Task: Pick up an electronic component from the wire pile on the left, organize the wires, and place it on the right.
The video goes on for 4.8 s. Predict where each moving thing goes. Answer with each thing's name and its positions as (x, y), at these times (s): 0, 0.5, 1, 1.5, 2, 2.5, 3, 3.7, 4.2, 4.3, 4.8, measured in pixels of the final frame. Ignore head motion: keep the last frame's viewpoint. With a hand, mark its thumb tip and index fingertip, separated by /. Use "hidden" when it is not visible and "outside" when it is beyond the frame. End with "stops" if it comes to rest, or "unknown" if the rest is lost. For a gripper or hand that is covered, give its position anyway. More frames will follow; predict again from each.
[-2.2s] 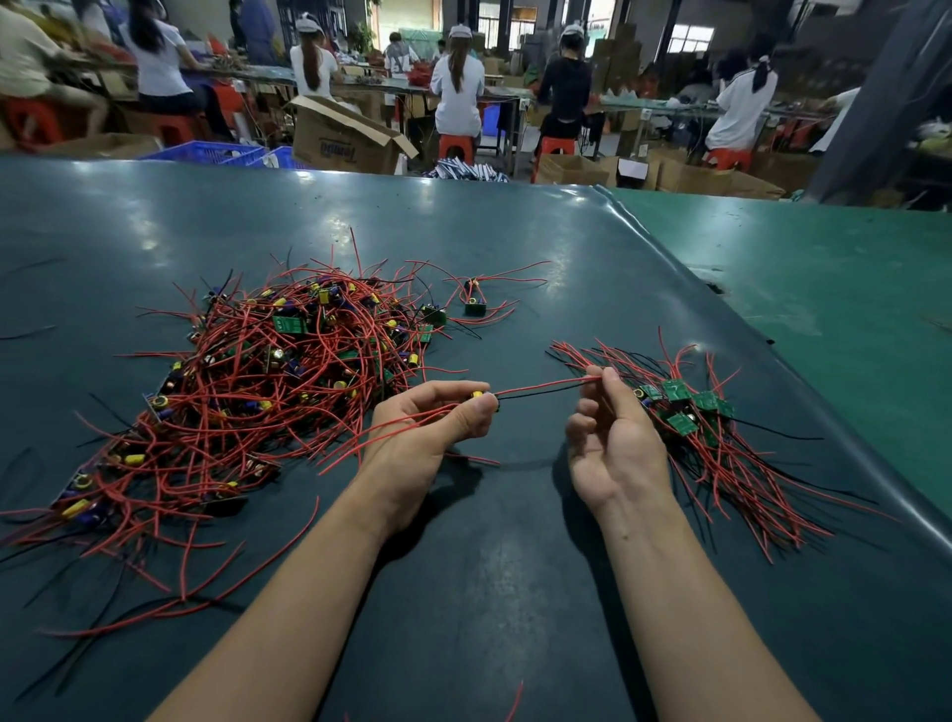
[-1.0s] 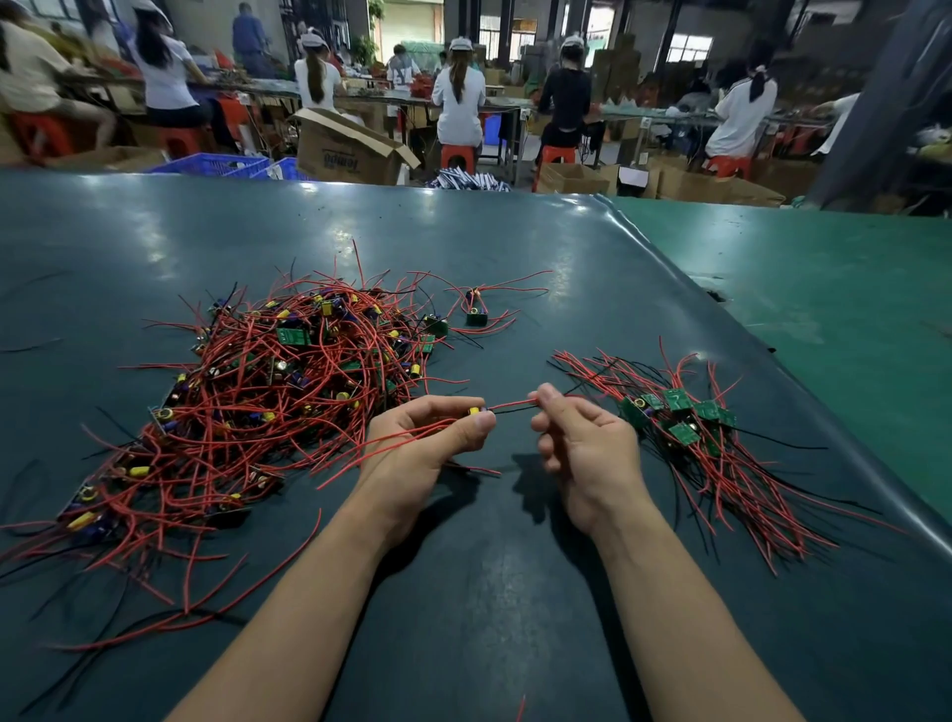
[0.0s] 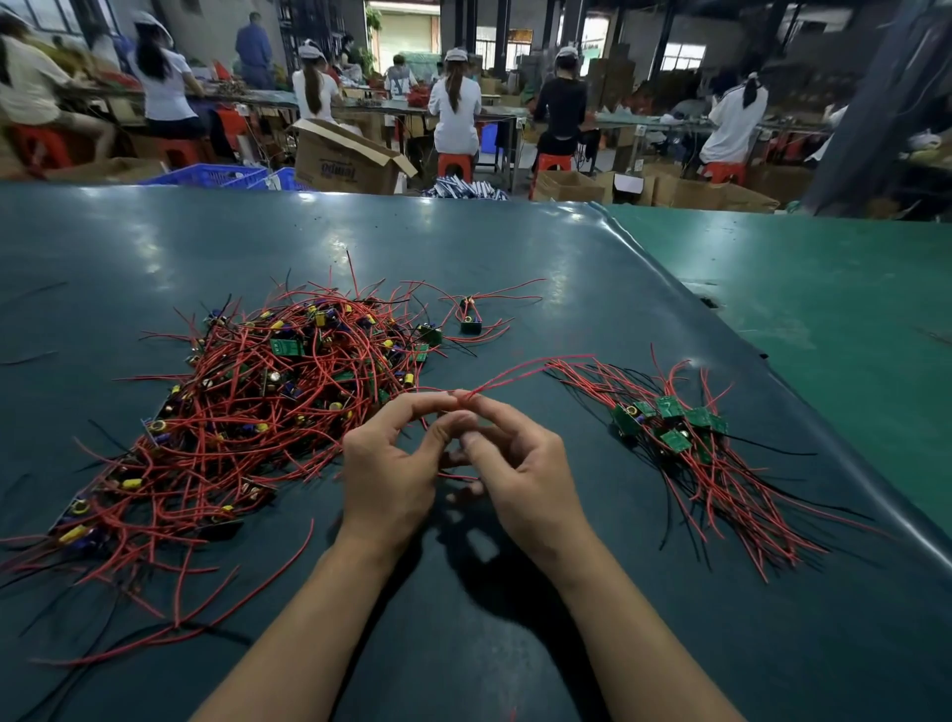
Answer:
small circuit board with red and black wires: (451, 412) (472, 428) (464, 435) (457, 420) (667, 384) (648, 404) stops
left hand: (460, 414)/(458, 401) (485, 426)/(489, 424) (482, 426)/(481, 431) (475, 423)/(466, 410) (444, 399)/(444, 385) (218, 413)/(205, 399) (185, 441)/(169, 411) (471, 413)/(480, 400) (468, 402)/(468, 440) (465, 402)/(469, 423) (473, 423)/(474, 406)
right hand: (461, 435)/(455, 396) (493, 405)/(488, 405) (607, 372)/(604, 378) (455, 444)/(460, 393) (637, 385)/(659, 388) (609, 397)/(601, 413) (588, 396)/(584, 417) (501, 397)/(472, 421) (504, 409)/(496, 396) (500, 414)/(489, 405) (508, 402)/(497, 401)

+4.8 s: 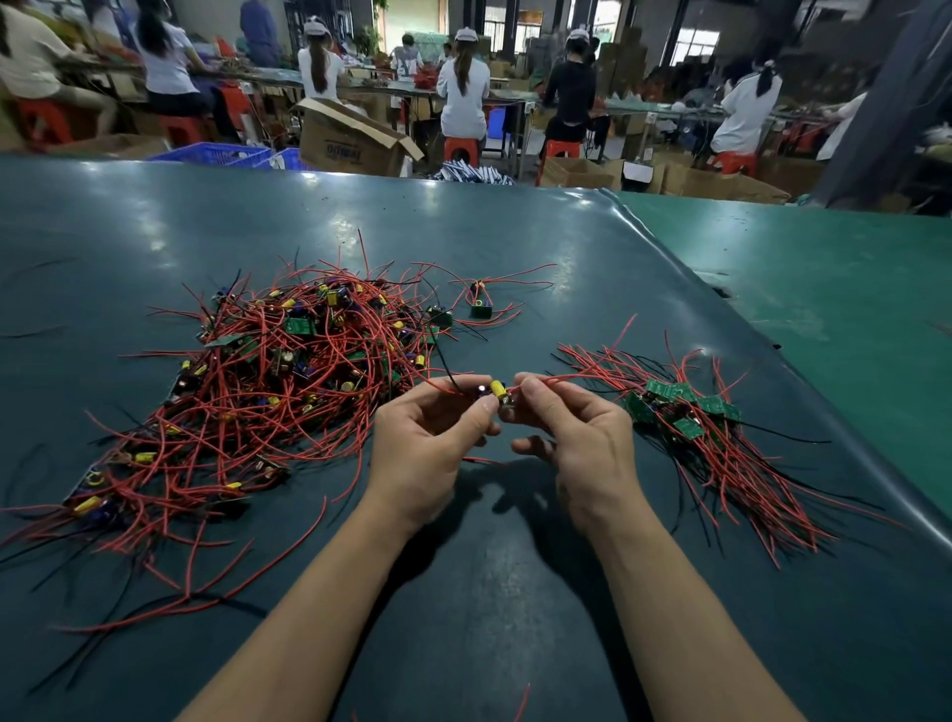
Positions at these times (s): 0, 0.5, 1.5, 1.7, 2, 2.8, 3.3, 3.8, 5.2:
small circuit board with red and black wires: (495, 393) (507, 413) (499, 412) (498, 411) (498, 413) (497, 412) (503, 406) (478, 390) (502, 442)
left hand: (488, 404)/(489, 387) (502, 429)/(506, 404) (494, 421)/(504, 410) (491, 421)/(504, 412) (493, 422)/(500, 413) (504, 426)/(502, 408) (491, 416)/(498, 400) (474, 388)/(477, 371) (514, 422)/(508, 438)
right hand: (523, 384)/(513, 382) (517, 390)/(510, 411) (593, 378)/(597, 366) (598, 367)/(612, 370) (607, 375)/(600, 360) (641, 356)/(609, 390) (545, 380)/(535, 395) (586, 381)/(578, 400) (562, 375)/(561, 376)

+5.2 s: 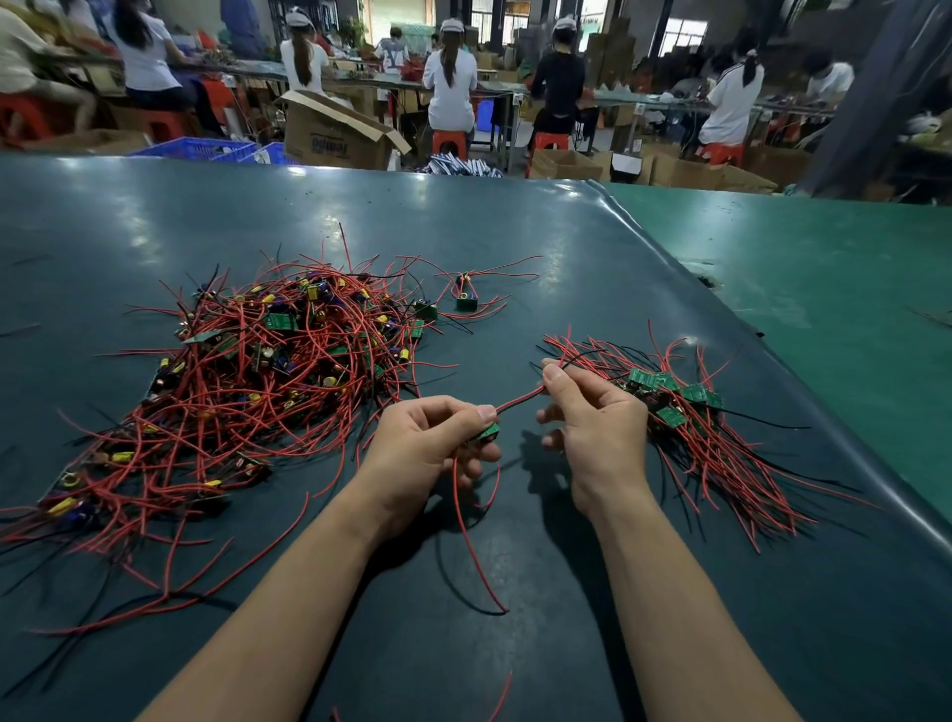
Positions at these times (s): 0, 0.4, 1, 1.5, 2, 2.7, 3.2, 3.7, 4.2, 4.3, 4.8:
small circuit board with red and black wires: (485, 433) (485, 433) (491, 448) (487, 448) (496, 449) (475, 411) (502, 388) (657, 340) (659, 382) stops
left hand: (495, 414)/(490, 430) (490, 412)/(488, 429) (511, 436)/(497, 450) (500, 431)/(495, 448) (502, 431)/(498, 445) (476, 395)/(487, 401) (486, 398)/(490, 402) (410, 370)/(410, 358) (429, 392)/(428, 399) (425, 394)/(425, 403) (255, 391)/(240, 379)
right hand: (545, 366)/(543, 367) (500, 390)/(500, 401) (587, 363)/(580, 379) (586, 360)/(572, 369) (536, 386)/(525, 399) (582, 348)/(552, 379) (484, 402)/(501, 414) (635, 339)/(634, 349) (589, 385)/(587, 389) (589, 380)/(588, 379) (590, 401)/(585, 387)

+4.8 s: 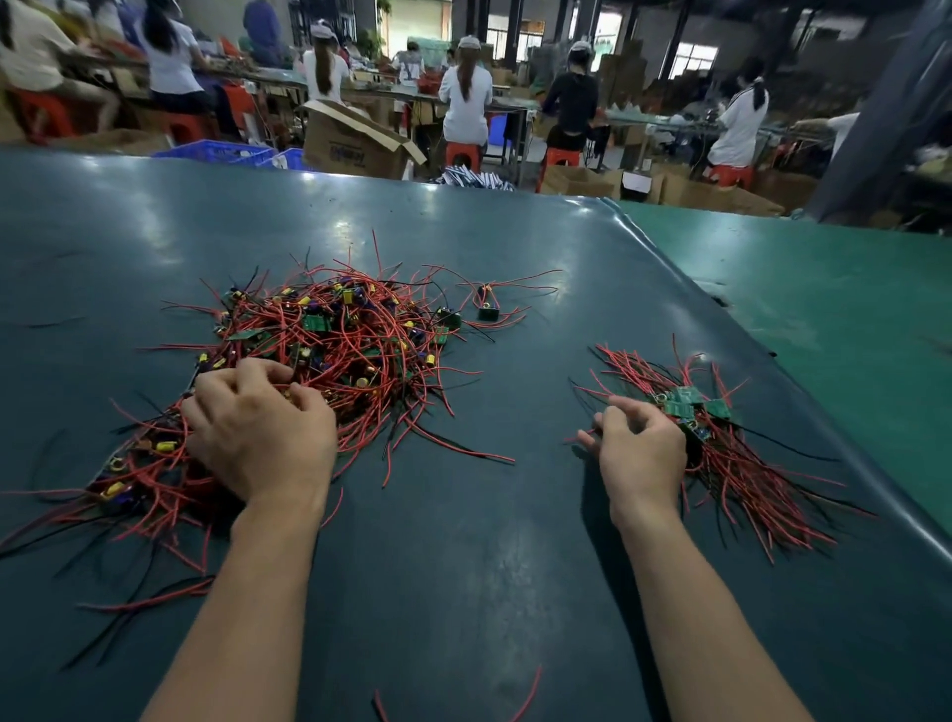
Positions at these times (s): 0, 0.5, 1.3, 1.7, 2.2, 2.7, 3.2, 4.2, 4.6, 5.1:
small circuit board with red and black wires: hidden hidden (320, 375) (371, 463) (557, 409) (532, 424) (494, 406) (505, 404) (458, 374) (515, 388)
small circuit board with red and black wires: hidden hidden hidden hidden (364, 316) (332, 414) stops
left hand: (293, 389)/(278, 377) (300, 402)/(299, 375) (444, 381)/(452, 355) (522, 426)/(533, 392) (370, 347)/(350, 330) (529, 401)/(528, 461) (475, 395)/(478, 390) (513, 420)/(497, 402) (464, 385)/(450, 369) (515, 407)/(504, 378)
right hand: (611, 412)/(607, 399) (642, 406)/(634, 391) (472, 434)/(484, 371) (501, 410)/(497, 406) (585, 377)/(602, 360) (554, 389)/(545, 363) (552, 391)/(545, 381) (593, 380)/(603, 388) (678, 379)/(679, 385) (527, 395)/(530, 374)

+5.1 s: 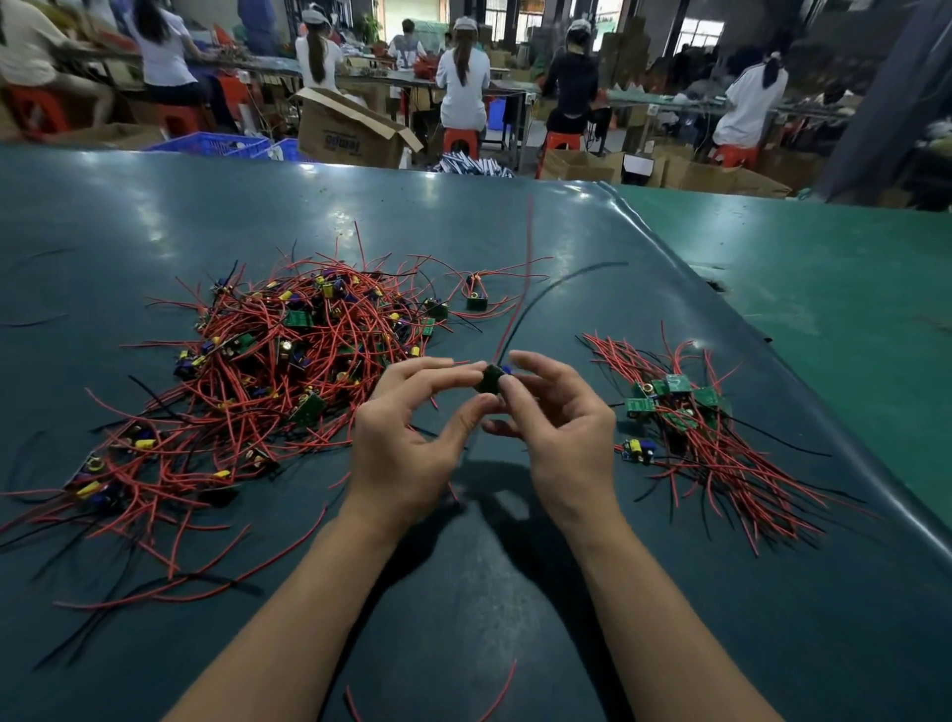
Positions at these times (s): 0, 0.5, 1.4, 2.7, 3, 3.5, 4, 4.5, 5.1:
small circuit board with red and black wires: (492, 380) (483, 380) (508, 433) (663, 400) stops
small circuit board with red and black wires: (308, 409) (308, 409) (308, 409) (308, 409) (317, 406) (477, 382) (515, 374) (472, 389) (477, 391)
left hand: (490, 398)/(479, 369) (475, 392)/(466, 355) (503, 444)/(501, 422) (316, 379)/(301, 388) (309, 409)/(292, 385) (456, 395)/(467, 383) (485, 394)/(473, 409) (493, 404)/(475, 385) (495, 403)/(481, 392)
right hand: (504, 386)/(507, 364) (508, 383)/(494, 378) (626, 366)/(620, 383) (617, 360)/(582, 377) (598, 358)/(566, 378) (490, 394)/(477, 381) (537, 375)/(529, 369) (489, 391)/(479, 396) (563, 373)/(565, 387)

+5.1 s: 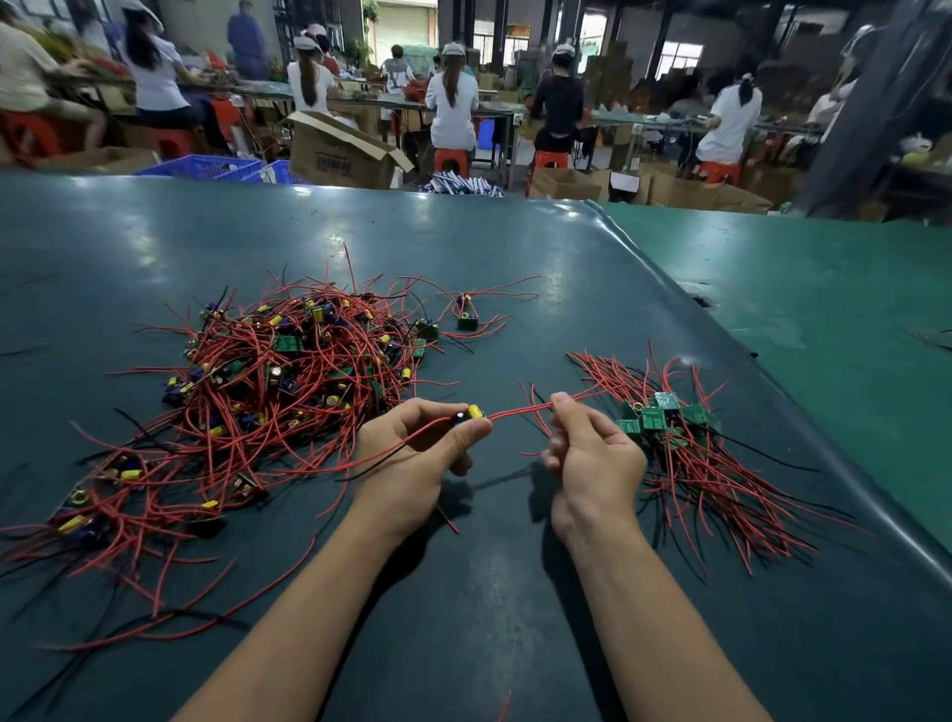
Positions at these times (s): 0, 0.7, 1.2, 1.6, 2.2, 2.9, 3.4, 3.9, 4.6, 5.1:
small circuit board with red and black wires: (467, 415) (458, 411) (457, 412) (423, 399) (452, 424) (461, 416) (415, 399) (483, 425) (646, 422) (646, 422)
left hand: (486, 426)/(471, 415) (473, 419)/(461, 412) (472, 420)/(460, 413) (443, 403)/(424, 381) (469, 428)/(453, 404) (475, 428)/(464, 395) (429, 405)/(411, 378) (454, 438)/(451, 406) (311, 403)/(296, 406) (300, 419)/(292, 414)
right hand: (553, 394)/(555, 409) (575, 388)/(577, 401) (602, 384)/(604, 388) (490, 423)/(476, 399) (484, 407)/(481, 409) (551, 384)/(545, 394) (607, 395)/(596, 402) (482, 419)/(474, 442) (616, 409)/(596, 423) (554, 417)/(533, 418)

